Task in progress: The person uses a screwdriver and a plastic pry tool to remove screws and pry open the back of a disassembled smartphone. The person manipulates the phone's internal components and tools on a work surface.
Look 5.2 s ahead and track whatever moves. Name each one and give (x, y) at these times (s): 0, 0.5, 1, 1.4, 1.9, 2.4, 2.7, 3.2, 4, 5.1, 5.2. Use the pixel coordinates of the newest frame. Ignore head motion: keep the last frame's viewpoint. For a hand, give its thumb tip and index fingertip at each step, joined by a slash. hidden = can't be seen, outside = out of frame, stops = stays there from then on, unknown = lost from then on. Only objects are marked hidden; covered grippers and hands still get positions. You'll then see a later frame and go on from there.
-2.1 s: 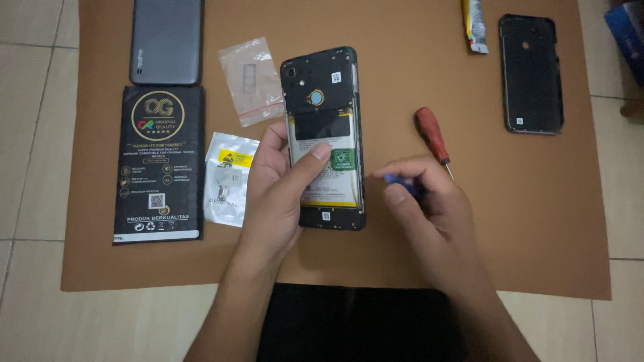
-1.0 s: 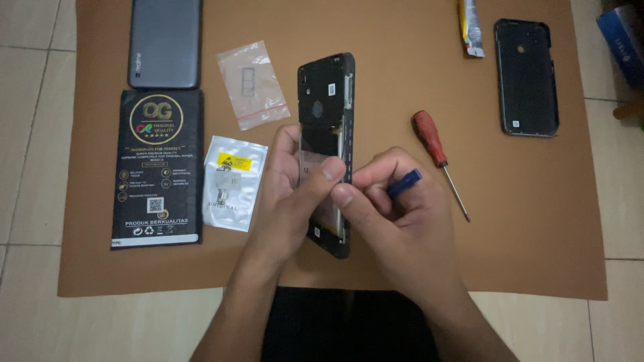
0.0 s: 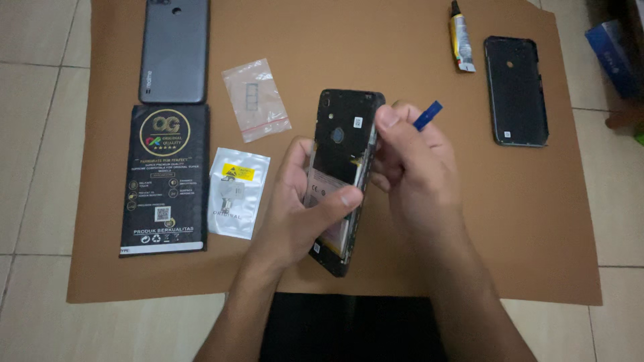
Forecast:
opened smartphone with exposed battery: (340, 179) (303, 155) (233, 145) (191, 155) (211, 157) (227, 160) (244, 173) (306, 201) (324, 212) (324, 208) (323, 206)
blue plastic pry tool: (421, 121) (364, 155) (364, 139) (363, 126) stops
clear zip bag with red stripe: (257, 100) (257, 100) (257, 100) (270, 81) (282, 75) stops
black SIM card tray: (252, 97) (252, 97) (252, 97) (252, 97) (250, 87) (288, 112) (313, 129) (357, 158) (378, 168) (377, 157) (377, 158)
left hand: (355, 192)/(336, 157) (303, 161)/(296, 130) (183, 157)/(209, 131) (148, 156)/(172, 144) (180, 153)/(192, 137) (202, 154)/(212, 141) (227, 167)/(232, 139) (302, 182)/(311, 162) (320, 191)/(331, 175) (329, 191)/(331, 177) (329, 190)/(328, 173)
right hand: (389, 113)/(391, 139) (358, 154)/(372, 146) (306, 128)/(324, 111) (276, 108)/(291, 78) (247, 99)/(252, 72) (241, 94)/(254, 78) (262, 91)/(266, 83) (382, 149)/(375, 133) (403, 162)/(410, 161) (395, 160)/(408, 143) (395, 160)/(406, 144)

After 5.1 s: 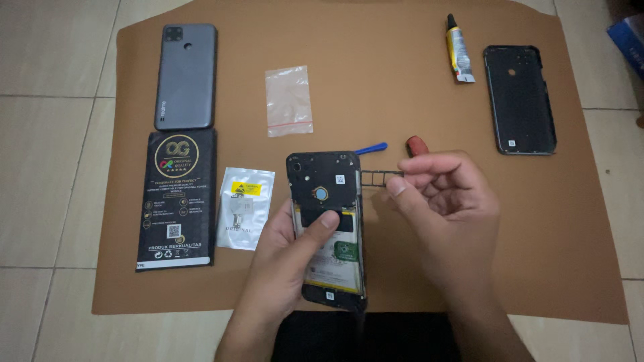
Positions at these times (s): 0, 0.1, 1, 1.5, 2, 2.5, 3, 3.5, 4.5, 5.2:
opened smartphone with exposed battery: (328, 231) (327, 230) (329, 227) (333, 230) (333, 236) (337, 242) (338, 242) (343, 225) (344, 224) (338, 219)
left hand: (331, 215)/(335, 199) (331, 214)/(332, 195) (342, 214)/(336, 194) (343, 218)/(338, 194) (346, 223)/(345, 195) (339, 221)/(347, 201) (343, 220)/(349, 197) (328, 205)/(345, 189) (312, 195)/(343, 191) (303, 196)/(333, 184)
right hand: (396, 183)/(409, 165) (397, 182)/(408, 166) (390, 185)/(393, 170) (389, 185)/(381, 176) (384, 186)/(382, 179) (390, 180)/(375, 186) (386, 184)/(378, 182) (383, 202)/(380, 181) (383, 206)/(377, 180) (363, 250)/(366, 175)

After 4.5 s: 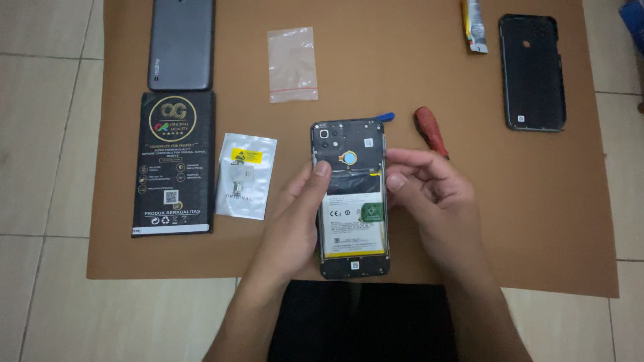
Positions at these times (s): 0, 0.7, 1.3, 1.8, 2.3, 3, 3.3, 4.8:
opened smartphone with exposed battery: (351, 197) (346, 191) (347, 174) (348, 175) (351, 176) (340, 169) (326, 150) (331, 154)
red-handled screwdriver: (438, 145) (438, 145) (438, 145) (438, 145) (440, 144) (494, 187) (449, 214) (434, 215)
left hand: (320, 165)/(351, 163) (311, 165)/(341, 156) (339, 189)/(327, 142) (342, 190)/(331, 143) (340, 188)/(332, 143) (341, 200)/(323, 145) (325, 213)/(318, 136) (327, 223)/(325, 140)
right hand: (393, 179)/(387, 153) (370, 224)/(377, 147) (388, 203)/(389, 147) (379, 207)/(388, 149) (426, 155)/(451, 118) (513, 177)/(503, 179) (462, 219)/(454, 206) (435, 215)/(431, 200)

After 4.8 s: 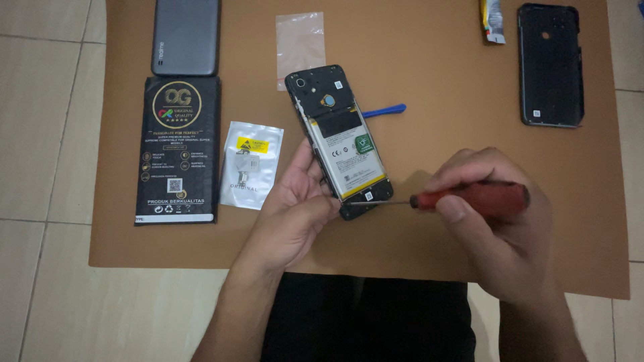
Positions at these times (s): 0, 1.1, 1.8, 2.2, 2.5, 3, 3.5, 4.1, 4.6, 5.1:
red-handled screwdriver: (443, 200) (400, 160) (389, 162) (386, 164) (385, 169) (387, 173) (385, 173) (389, 180) stops
left hand: (333, 210)/(333, 127) (341, 198)/(333, 126) stops
right hand: (445, 199)/(441, 185) (392, 175)/(415, 84) (397, 176)/(411, 99) (401, 169)/(419, 104) (400, 175)/(423, 116) (410, 164)/(417, 121) (408, 176)/(419, 126) (393, 183)/(417, 133) (393, 189)/(416, 138) (417, 177)/(424, 131)

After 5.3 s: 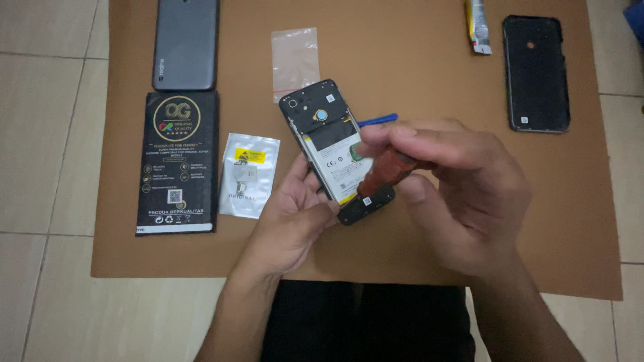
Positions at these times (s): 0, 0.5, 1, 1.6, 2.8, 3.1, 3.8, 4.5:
red-handled screwdriver: (375, 180) (381, 180) (376, 182) (368, 183) (433, 159) (442, 159) (431, 161) (415, 164)
right hand: (405, 180)/(407, 139) (410, 178)/(408, 136) (401, 181)/(384, 142) (377, 191)/(381, 144) (415, 166)/(489, 116) (436, 157)/(505, 119) (427, 160)/(486, 125) (413, 169)/(447, 118)

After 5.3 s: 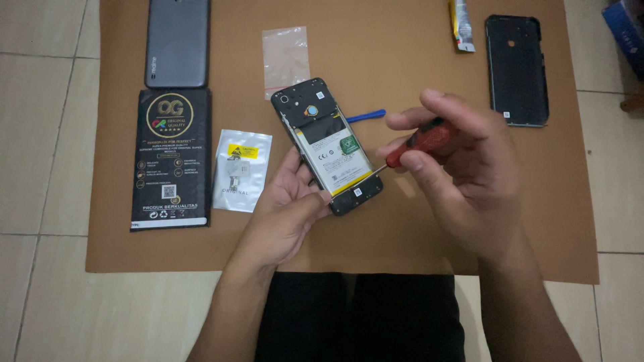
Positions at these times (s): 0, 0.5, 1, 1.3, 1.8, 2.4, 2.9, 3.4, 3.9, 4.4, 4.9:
red-handled screwdriver: (404, 153) (389, 155) (397, 158) (397, 162) (390, 164) (396, 157) (393, 160) (396, 160) (440, 145) (435, 148) (426, 150)
right hand: (409, 160)/(430, 104) (392, 167)/(414, 96) (379, 165)/(406, 104) (393, 171)/(414, 91) (390, 174)/(406, 95) (387, 160)/(412, 105) (404, 159)/(423, 109) (405, 168)/(427, 112) (453, 140)/(501, 95) (449, 139)/(491, 93) (434, 153)/(473, 101)

